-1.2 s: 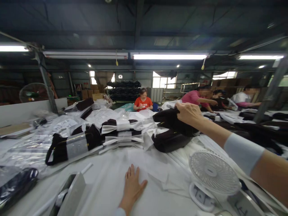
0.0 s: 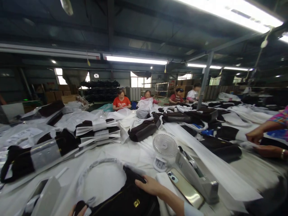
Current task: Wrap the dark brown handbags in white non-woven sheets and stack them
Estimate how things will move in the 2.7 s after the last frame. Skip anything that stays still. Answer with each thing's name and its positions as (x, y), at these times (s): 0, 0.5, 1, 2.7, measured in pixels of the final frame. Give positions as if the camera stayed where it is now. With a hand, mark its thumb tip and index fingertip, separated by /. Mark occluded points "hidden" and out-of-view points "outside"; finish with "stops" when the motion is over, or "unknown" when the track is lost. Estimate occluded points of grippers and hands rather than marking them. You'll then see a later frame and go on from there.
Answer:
dark brown handbag: (124, 201) outside outside (111, 206)
right hand: (137, 183)/(137, 181) (135, 179)/(133, 173) (134, 190)/(135, 187) (143, 215)/(144, 197)

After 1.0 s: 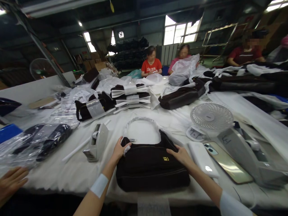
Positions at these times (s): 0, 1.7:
dark brown handbag: (151, 165) (148, 154)
left hand: (131, 142)/(123, 136) (131, 168)/(123, 160)
right hand: (167, 149)/(168, 146) (178, 170)/(177, 157)

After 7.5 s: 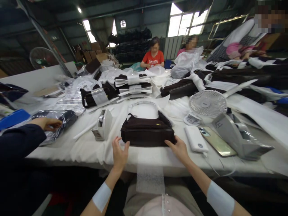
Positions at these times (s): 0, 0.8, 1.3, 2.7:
right hand: (166, 139)/(168, 136) (167, 136)/(170, 127) (166, 136)/(162, 139) (154, 140)/(149, 131)

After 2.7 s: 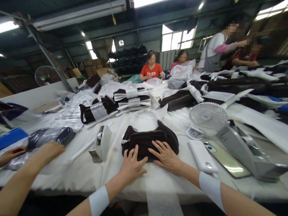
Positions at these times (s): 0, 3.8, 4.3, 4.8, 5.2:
right hand: (155, 160)/(149, 149) (150, 121)/(150, 120) (148, 122)/(148, 123) (147, 126)/(145, 120) (150, 120)/(148, 119)

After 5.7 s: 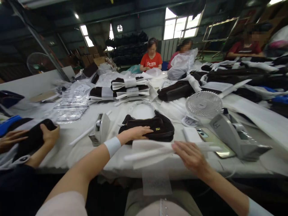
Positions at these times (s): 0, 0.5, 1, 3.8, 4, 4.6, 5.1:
white non-woven sheet strip: (157, 179) (157, 179) (157, 179) (157, 179) (157, 179) (157, 179) (142, 119)
folded white foam padding: (164, 152) (164, 141) (156, 144) (150, 145) stops
left hand: (151, 135)/(149, 128) (153, 148)/(154, 130) (147, 139)/(155, 133) (150, 141)/(154, 136) (151, 141)/(155, 136) (148, 114)/(151, 113) (145, 114)/(138, 109)
right hand: (177, 146)/(172, 142) (152, 141)/(150, 142) (152, 143)/(151, 146) (138, 115)/(146, 121) (138, 116)/(145, 120) (142, 118)/(145, 120) (141, 116)/(146, 121)

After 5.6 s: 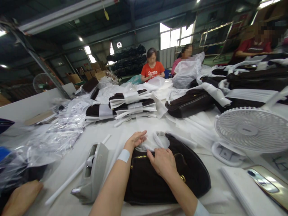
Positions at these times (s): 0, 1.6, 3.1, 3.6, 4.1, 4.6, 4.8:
dark brown handbag: (164, 171) hidden (162, 179) (159, 176) (159, 175) stops
white non-woven sheet strip: (146, 143) (179, 214) outside outside outside outside outside
folded white foam padding: (169, 208) hidden outside (166, 205) (164, 201) (167, 196) (167, 198)
left hand: (150, 131)/(150, 134) (160, 182)/(163, 173) outside/(169, 214) (152, 212)/(152, 187) (144, 199)/(152, 181) (165, 213)/(159, 182) (158, 204)/(162, 186)

